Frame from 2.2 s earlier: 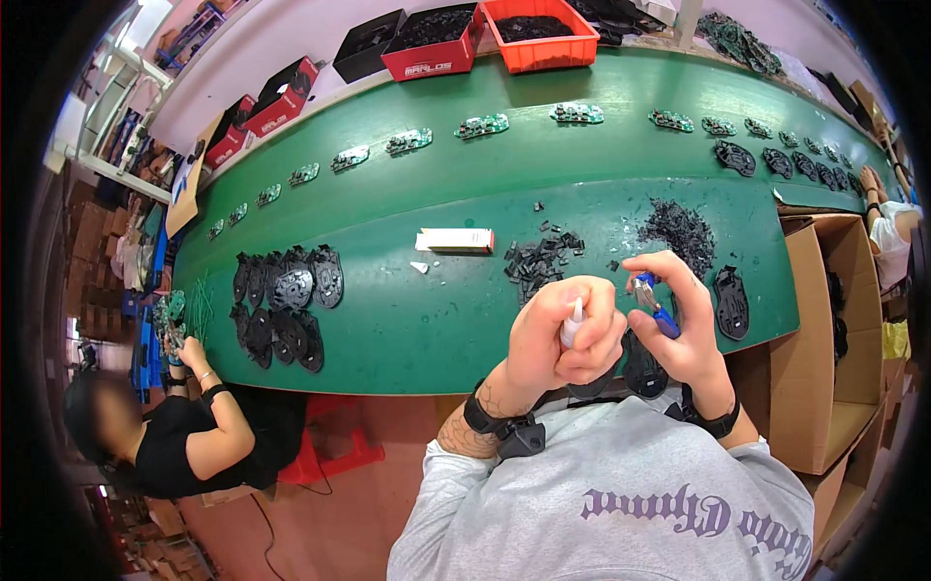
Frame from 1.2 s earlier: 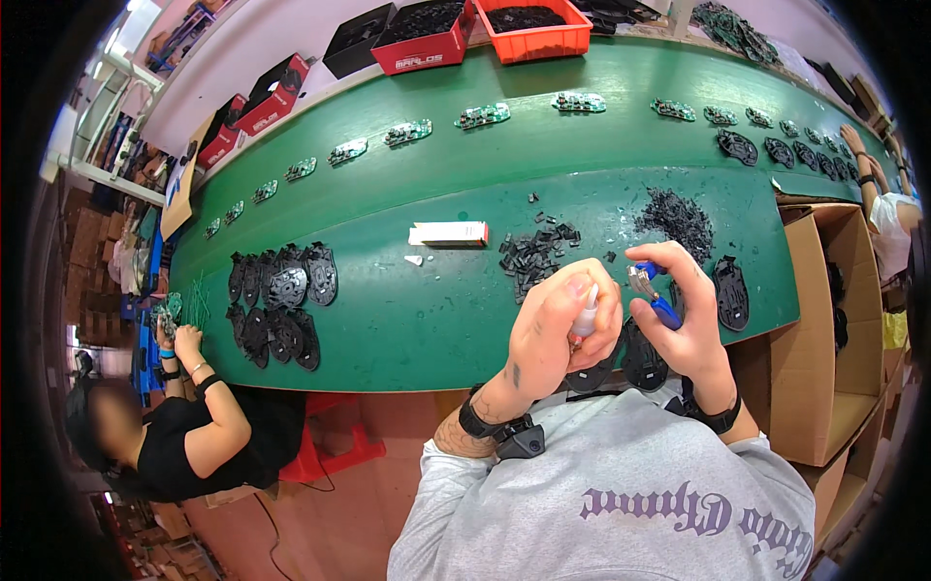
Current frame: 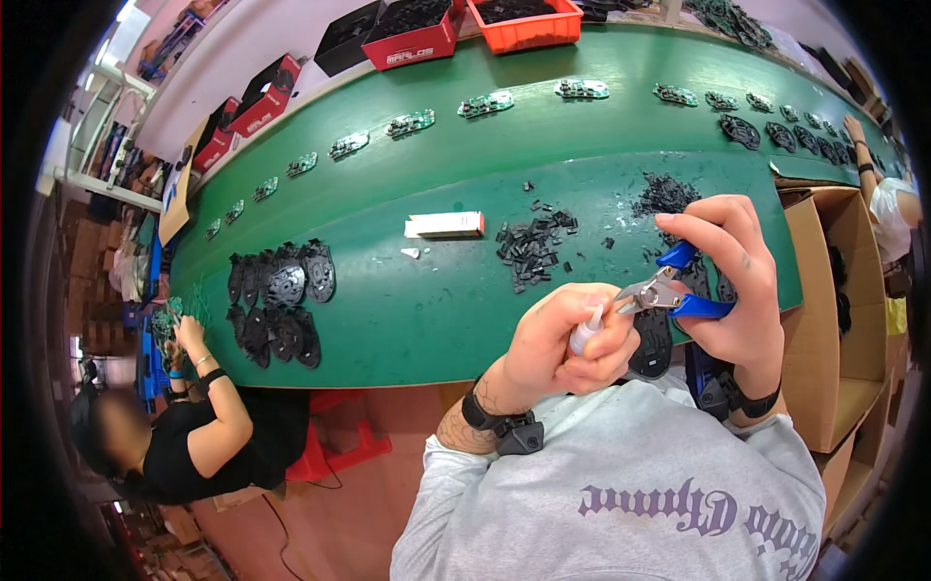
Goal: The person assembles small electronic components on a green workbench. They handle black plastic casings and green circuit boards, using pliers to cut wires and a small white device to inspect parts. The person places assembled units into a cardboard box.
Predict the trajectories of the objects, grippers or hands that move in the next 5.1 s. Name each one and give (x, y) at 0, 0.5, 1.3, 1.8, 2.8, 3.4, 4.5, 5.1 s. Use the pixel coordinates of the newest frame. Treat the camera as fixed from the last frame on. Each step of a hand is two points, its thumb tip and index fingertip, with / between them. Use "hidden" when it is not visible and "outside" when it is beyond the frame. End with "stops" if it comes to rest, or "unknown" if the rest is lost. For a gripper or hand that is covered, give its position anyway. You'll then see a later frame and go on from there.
small white glue bottle: (586, 334) (584, 337) (583, 340) (581, 344) (566, 331) (441, 302) (438, 311) (438, 311)
blue-handled cutters: (669, 290) (657, 291) (656, 297) (654, 302) (638, 285) (638, 252) (619, 301) (619, 306)
left hand: (595, 291)/(579, 353) (592, 293)/(577, 356) (593, 293)/(581, 356) (592, 298)/(579, 359) (567, 287)/(563, 345) (453, 291)/(446, 290) (598, 270)/(567, 201) (582, 239)/(557, 193)
right hand: (681, 291)/(666, 226) (675, 285)/(655, 225) (688, 283)/(658, 234) (689, 276)/(654, 239) (673, 267)/(646, 215) (641, 272)/(628, 208) (646, 326)/(566, 319) (647, 338)/(570, 333)

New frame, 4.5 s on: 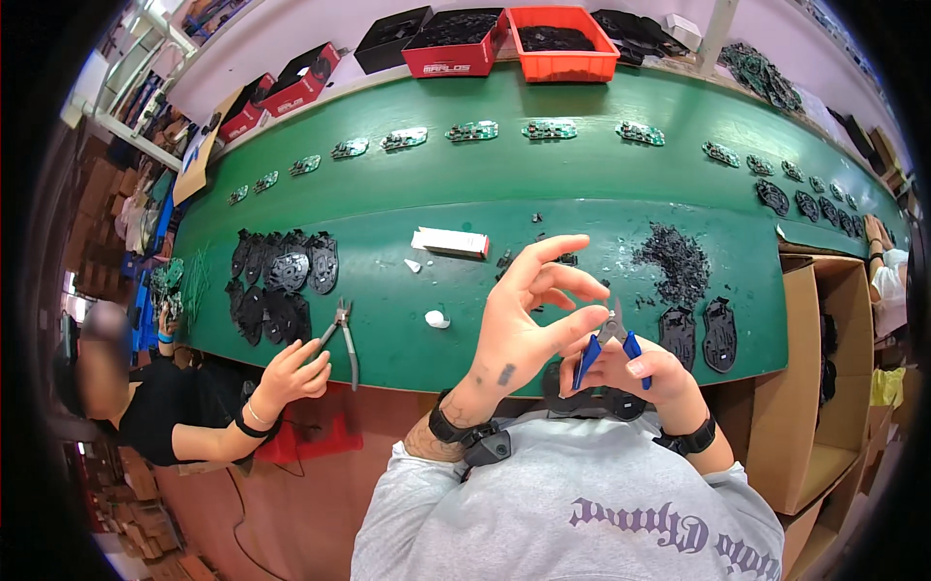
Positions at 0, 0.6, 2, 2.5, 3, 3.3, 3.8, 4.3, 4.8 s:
blue-handled cutters: (612, 344) (610, 349) (292, 368) (241, 352) (239, 339) stops
grey-handled pliers: (340, 334) (340, 334) (340, 334) (340, 334) (340, 334) (340, 334) (341, 334) (353, 336) (577, 339)
left hand: (597, 311)/(579, 243) (588, 281)/(572, 234) (301, 372)/(298, 326) (248, 351)/(240, 367) (232, 337)/(212, 352) (361, 360)/(310, 338) (362, 365)/(324, 351) (343, 361)/(340, 348) (515, 327)/(599, 363)
right hand: (633, 370)/(559, 352) (632, 381)/(561, 366) (640, 318)/(610, 330) (637, 323)/(616, 327) (622, 333)/(606, 332) (612, 337)/(598, 333) (600, 359)/(588, 350) (612, 339)/(599, 322) (545, 404)/(509, 339)

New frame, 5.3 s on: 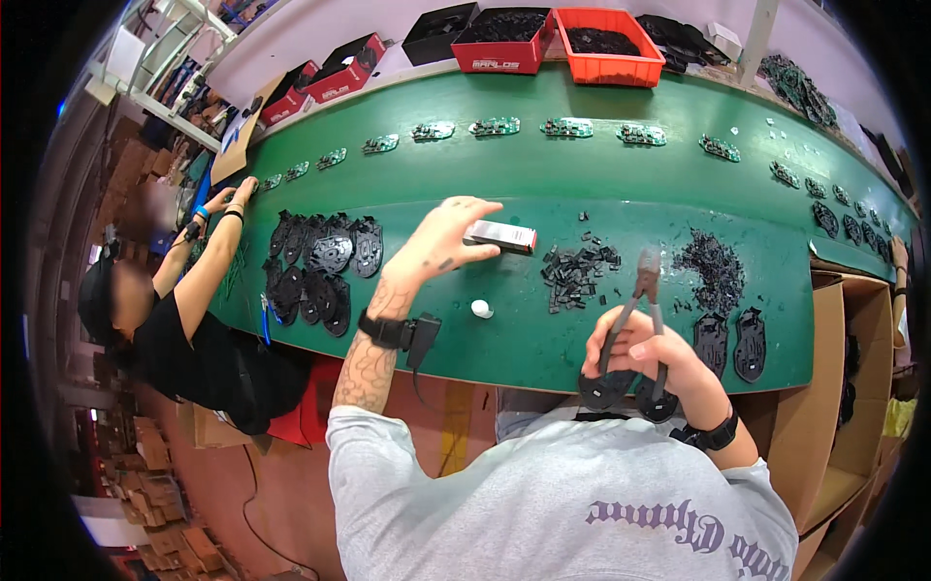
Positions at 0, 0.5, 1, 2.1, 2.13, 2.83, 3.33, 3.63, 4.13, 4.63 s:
grey-handled pliers: (642, 308) (627, 371) (625, 371) (631, 375) (628, 371) (619, 341) (658, 265) (442, 303) (255, 315) (264, 292)
small white and red carton: (500, 237) (545, 313) (553, 320) (557, 321) (556, 320) (485, 234) (463, 225) stops
left hand: (494, 251)/(498, 207) (534, 333)/(532, 284) (539, 335)/(540, 291) (542, 341)/(547, 295) (545, 339)/(547, 294) (485, 261)/(469, 230) (580, 313)/(548, 187) (495, 330)/(440, 249) (271, 313)/(257, 328) (277, 285)/(263, 297)
right hand: (636, 352)/(600, 337) (635, 438)/(583, 421) (630, 433)/(578, 413) (630, 422)/(621, 431) (625, 420)/(618, 427) (616, 376)/(598, 348) (633, 296)/(618, 258) (497, 341)/(468, 267) (699, 244)/(675, 228) (737, 269)/(721, 257)

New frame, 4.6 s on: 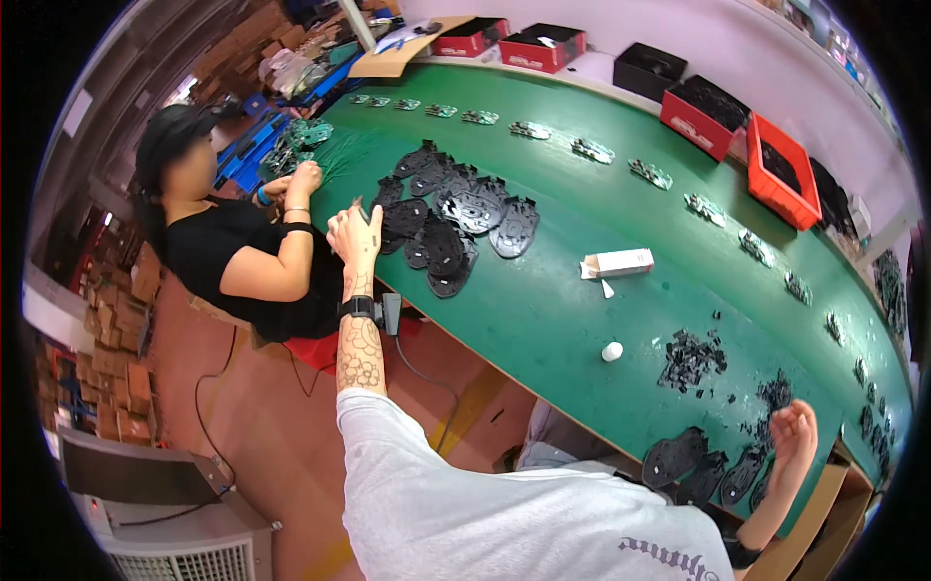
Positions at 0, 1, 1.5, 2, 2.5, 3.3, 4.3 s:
grey-handled pliers: (358, 212) (383, 227) stops
black plastic mouse base: (403, 221) (688, 428) (744, 385) (770, 394) (840, 382) hidden (865, 402)
black plastic mouse base: (444, 247) (444, 247) (444, 247) (444, 247) (444, 247) (444, 247) (591, 427)
left hand: (379, 213)/(354, 216) (658, 399)/(664, 371) (713, 384)/(714, 343) (729, 394)/(736, 350) (614, 408)/(632, 386) (421, 242)/(399, 225) (599, 407)/(582, 376)
right hand: (803, 415)/(795, 399) (707, 340)/(710, 336) (772, 375)/(768, 365) (752, 384)/(757, 367) (844, 375)/(849, 376) (867, 363)/(870, 360) (715, 317)/(714, 307)

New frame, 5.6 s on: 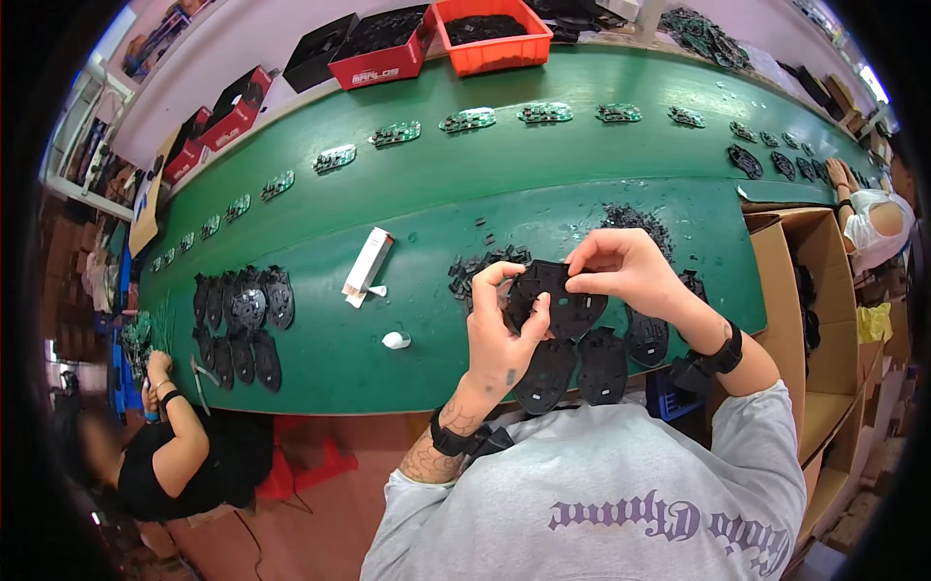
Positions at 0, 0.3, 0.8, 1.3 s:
black plastic mouse base: (557, 301) (571, 303) (651, 158) (702, 139)
left hand: (544, 299)/(515, 267) (564, 300)/(536, 261) (627, 556)/(625, 544) outside
right hand: (574, 286)/(568, 266) (580, 284)/(568, 274) (664, 154)/(653, 150) (700, 131)/(715, 129)

